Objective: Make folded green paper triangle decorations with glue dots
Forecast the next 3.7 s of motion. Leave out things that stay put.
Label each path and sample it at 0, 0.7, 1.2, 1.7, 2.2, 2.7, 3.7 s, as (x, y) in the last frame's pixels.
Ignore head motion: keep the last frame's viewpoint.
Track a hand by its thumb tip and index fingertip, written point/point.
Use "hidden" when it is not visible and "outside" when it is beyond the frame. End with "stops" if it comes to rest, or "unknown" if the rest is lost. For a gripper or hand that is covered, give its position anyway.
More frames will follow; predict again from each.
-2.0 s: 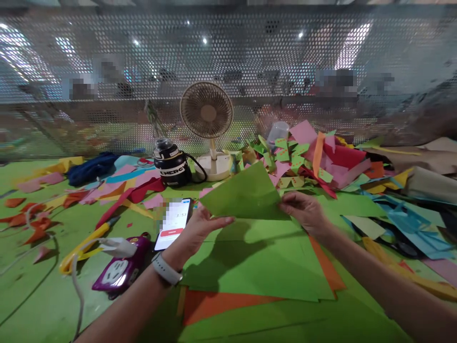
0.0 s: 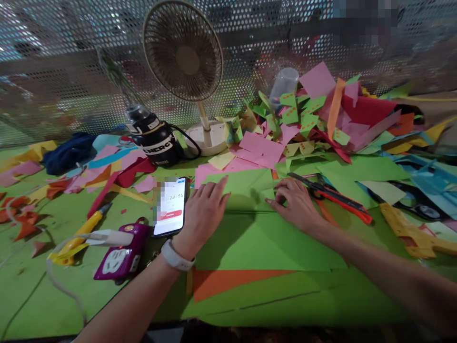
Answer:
folded green paper sheet: (247, 194) (245, 195) (247, 194) (247, 194) (249, 195) (247, 197) (238, 201)
left hand: (233, 198)/(230, 182) (265, 256)/(264, 209) (263, 254)/(264, 209) (262, 254)/(263, 210) stops
right hand: (270, 199)/(278, 205) (270, 199)/(278, 205) (271, 201)/(279, 205) (274, 200)/(277, 196) (276, 200)/(270, 189) (265, 246)/(259, 210) (231, 217)/(249, 222)

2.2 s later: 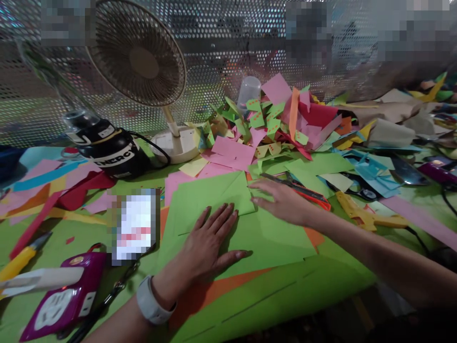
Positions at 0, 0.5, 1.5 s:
folded green paper sheet: (224, 199) (222, 202) (213, 206)
right hand: (250, 201)/(244, 191) (244, 249)/(236, 213) (207, 225)/(226, 227)

